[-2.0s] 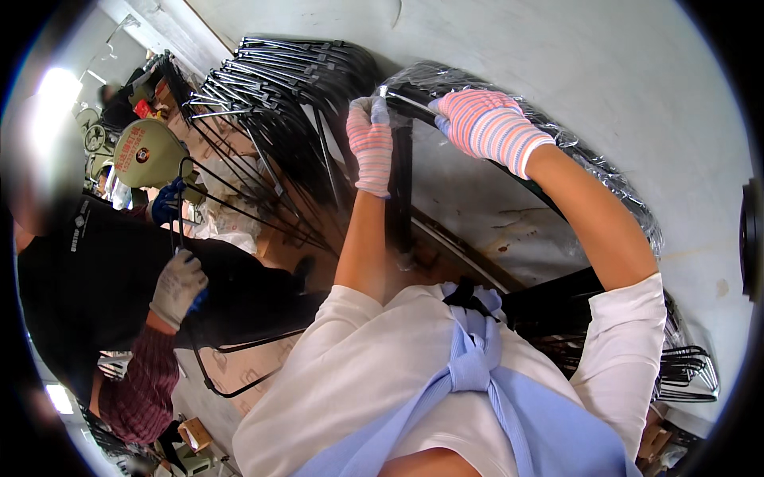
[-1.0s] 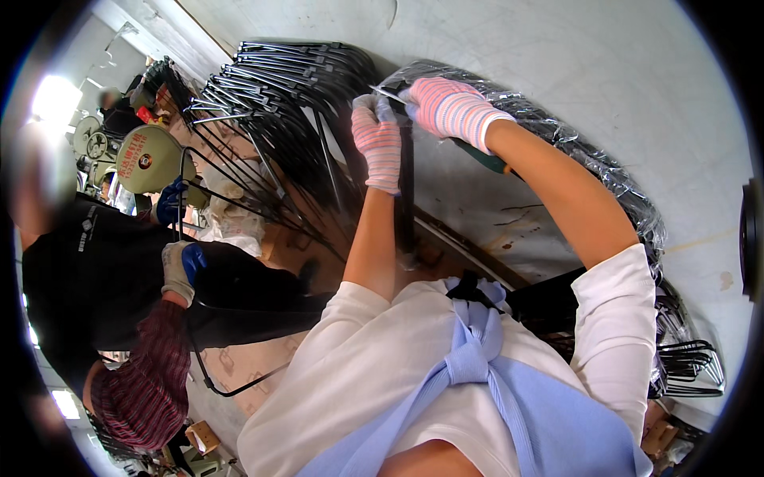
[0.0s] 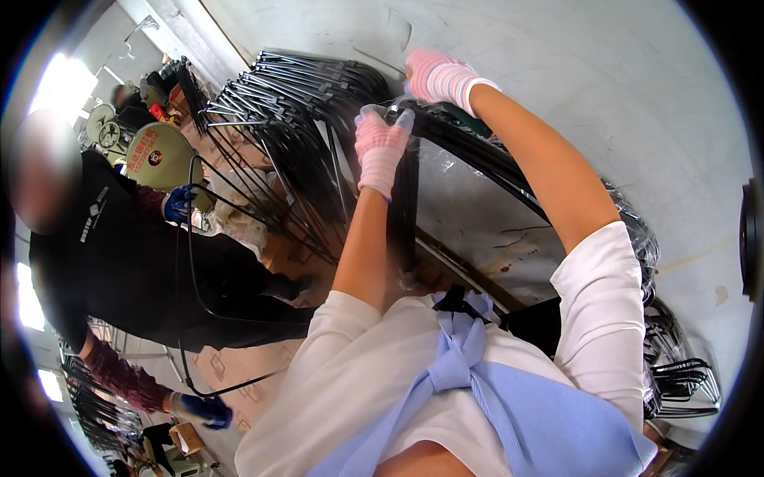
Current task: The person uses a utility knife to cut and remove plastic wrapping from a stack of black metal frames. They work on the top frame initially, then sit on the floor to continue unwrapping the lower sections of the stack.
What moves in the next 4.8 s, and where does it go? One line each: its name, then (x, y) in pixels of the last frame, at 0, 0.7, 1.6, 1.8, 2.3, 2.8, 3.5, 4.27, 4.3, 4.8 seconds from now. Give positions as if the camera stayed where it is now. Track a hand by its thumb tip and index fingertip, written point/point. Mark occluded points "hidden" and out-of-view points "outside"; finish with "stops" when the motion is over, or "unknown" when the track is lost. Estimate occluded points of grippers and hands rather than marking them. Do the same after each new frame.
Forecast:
green-handled flat screwdriver: (424, 93) (409, 93) (390, 98) (389, 94) (410, 86) (417, 98) (420, 89) (435, 104) stops
long clear plastic wrap: (525, 137) (525, 129) (519, 124) (499, 126) (472, 129) (485, 135) (488, 133) (507, 132) (505, 128) (512, 128)
left hand: (408, 116)/(380, 114) (388, 112)/(375, 115) (399, 116)/(377, 114) (394, 110)/(379, 114) (375, 123)/(385, 126) (386, 112)/(373, 113) (371, 117)/(373, 120) (375, 116)/(380, 121) stops
right hand: (414, 91)/(415, 79) (395, 102)/(405, 102) (387, 104)/(386, 97) (390, 98)/(390, 91) (396, 82)/(397, 77) (389, 97)/(404, 97) (393, 82)/(404, 85) (431, 103)/(431, 98) (433, 101)/(431, 96) (427, 96)/(422, 93)

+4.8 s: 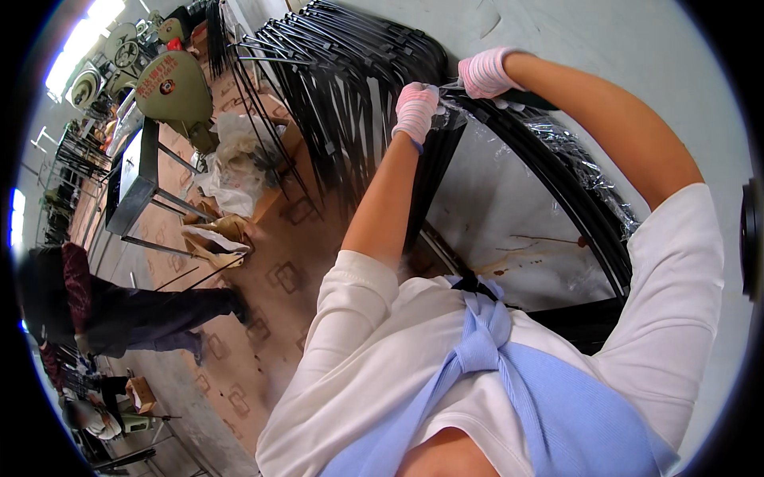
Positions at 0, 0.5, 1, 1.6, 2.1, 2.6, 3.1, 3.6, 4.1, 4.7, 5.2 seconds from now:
green-handled flat screwdriver: (492, 92) (481, 119) (471, 115) (455, 94) (480, 85) (489, 105) (533, 112) (470, 78) (461, 78) (460, 75) (455, 69)
long clear plastic wrap: (555, 141) (528, 105) (543, 117) (450, 111) (457, 113) (592, 158) (592, 158) (514, 108) (487, 107) (556, 122) (573, 149)
left hand: (429, 87)/(432, 94) (431, 91)/(427, 91) (442, 93)/(432, 84) (425, 86)/(424, 83) (450, 84)/(439, 81) (386, 63)/(429, 54) (435, 81)/(414, 86) (444, 94)/(437, 99) (430, 102)/(424, 100) (441, 85)/(442, 92) (428, 92)/(422, 90)
right hand: (490, 86)/(485, 82) (462, 106)/(464, 100) (445, 91)/(449, 88) (435, 83)/(433, 82) (444, 41)/(443, 47) (439, 65)/(438, 72) (500, 80)/(505, 89) (458, 83)/(460, 87) (459, 89)/(454, 88) (455, 81)/(451, 75) (457, 77)/(454, 74)

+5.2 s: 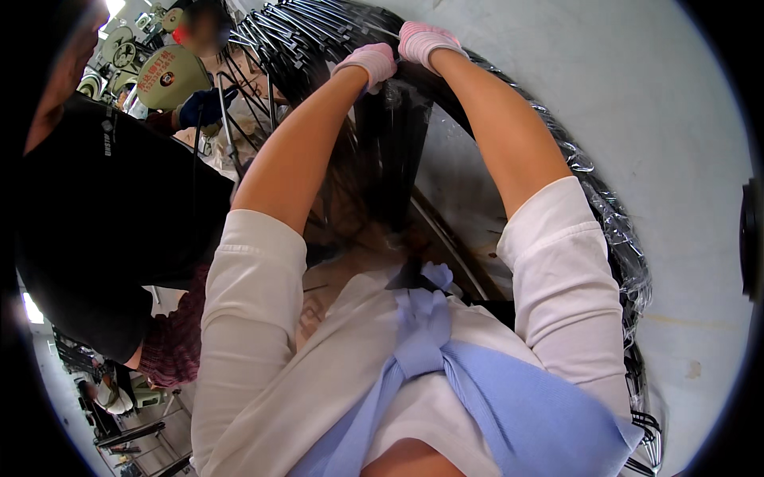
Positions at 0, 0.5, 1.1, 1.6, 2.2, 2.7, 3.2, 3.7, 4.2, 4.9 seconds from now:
green-handled flat screwdriver: (412, 43) (407, 40) (413, 43) hidden hidden (525, 65) (623, 278) (625, 336) (637, 363) (557, 344)
long clear plastic wrap: (543, 119) (547, 129) (554, 137) (559, 145) (562, 143) (536, 126) (536, 126) (609, 232) (611, 223) (613, 199)
left hand: (387, 69)/(383, 67) (378, 105)/(377, 118) (394, 114)/(384, 100) (387, 118)/(391, 104) (396, 129)/(399, 124) (425, 156)/(432, 156) (516, 130)/(539, 102) (518, 79)/(537, 74) (558, 60)/(565, 42) (461, 168)/(476, 156)
right hand: (413, 51)/(414, 47) (402, 46)/(404, 41) (408, 45)/(414, 42) (413, 53)/(412, 50) (422, 37)/(419, 38) (491, 30)/(494, 32) (611, 268)/(630, 248) (623, 303)/(622, 302) (651, 319)/(648, 319) (534, 339)/(530, 329)

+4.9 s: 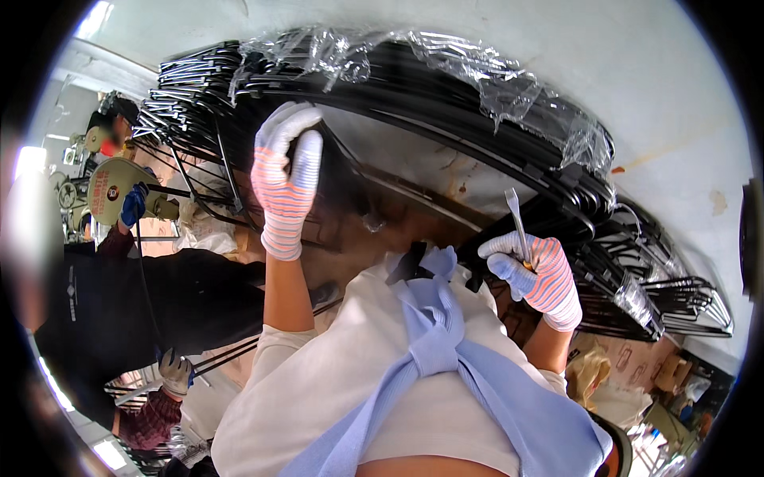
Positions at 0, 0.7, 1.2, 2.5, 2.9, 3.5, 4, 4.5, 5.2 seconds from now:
green-handled flat screwdriver: (525, 253) (488, 215) (480, 211) (467, 211) (460, 205) (460, 200) (458, 195) (407, 214) (280, 304)
left hand: (314, 134)/(316, 116) (350, 102)/(340, 68) (351, 122)/(341, 76) (349, 118)/(342, 79) (337, 119)/(336, 83) (363, 119)/(353, 76) (314, 81)/(332, 72) (261, 221)/(258, 210) (308, 345)/(307, 334)
right hand: (492, 259)/(486, 250) (459, 219)/(451, 214) (455, 220)/(448, 219) (443, 234)/(434, 225) (440, 223)/(432, 214) (434, 215)/(443, 217) (435, 214)/(427, 213) (390, 236)/(396, 240) (277, 319)/(289, 320)

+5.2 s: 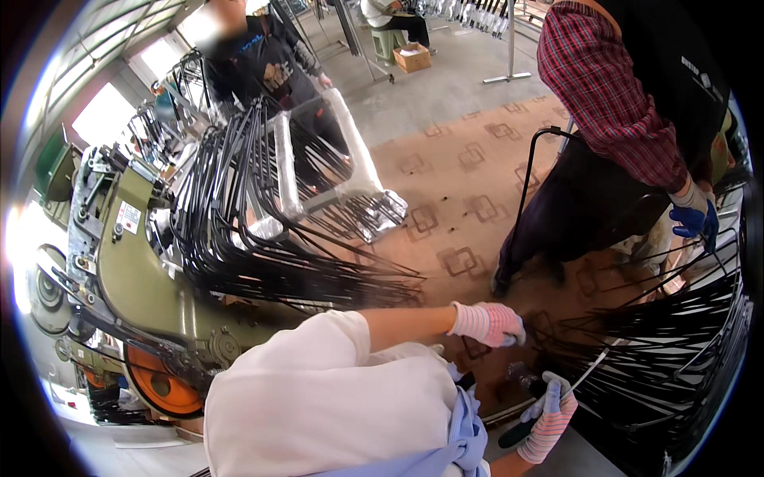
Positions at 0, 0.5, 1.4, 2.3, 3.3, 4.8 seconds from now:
green-handled flat screwdriver: (561, 397) (532, 428) (462, 422) (457, 418) (509, 361) (484, 413)
left hand: (511, 344)/(518, 344) (498, 352)/(507, 354) (452, 335)/(457, 332) (470, 354)/(477, 353) (463, 334)/(465, 327) (484, 365)/(485, 368)
right hand: (557, 382)/(546, 379) (542, 411)/(526, 409) (496, 412)/(484, 407) (485, 412)/(476, 406) (523, 344)/(504, 340) (497, 403)/(494, 403)

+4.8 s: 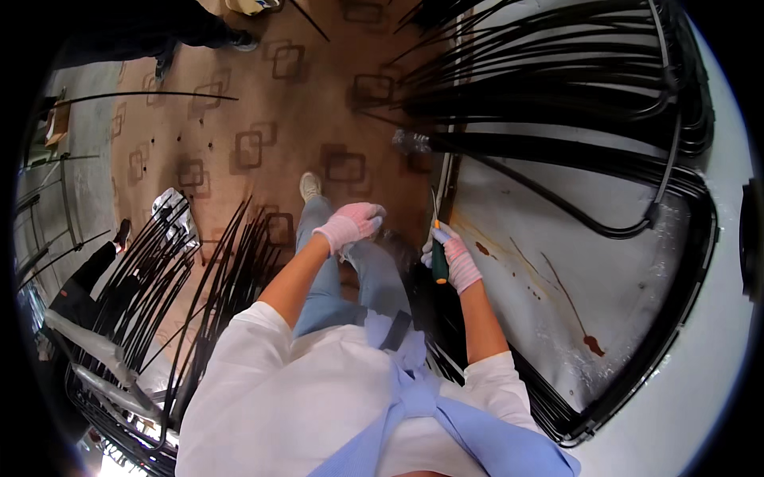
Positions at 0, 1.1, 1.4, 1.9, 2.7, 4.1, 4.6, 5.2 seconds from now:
green-handled flat screwdriver: (438, 244) (427, 194) (413, 189) (399, 180) (394, 175) (402, 154) (398, 172) (398, 166)
left hand: (378, 220)/(382, 214) (413, 145)/(431, 137) (414, 143)/(422, 137) (409, 137)/(417, 131) (407, 139)/(414, 132) (410, 132)/(418, 128) stops
right hand: (435, 228)/(433, 222) (427, 183)/(427, 173) (422, 177)/(418, 171) (413, 163)/(410, 159) (412, 154)/(409, 159) (420, 142)/(421, 147) (416, 152)/(417, 158) (416, 147)/(417, 156)

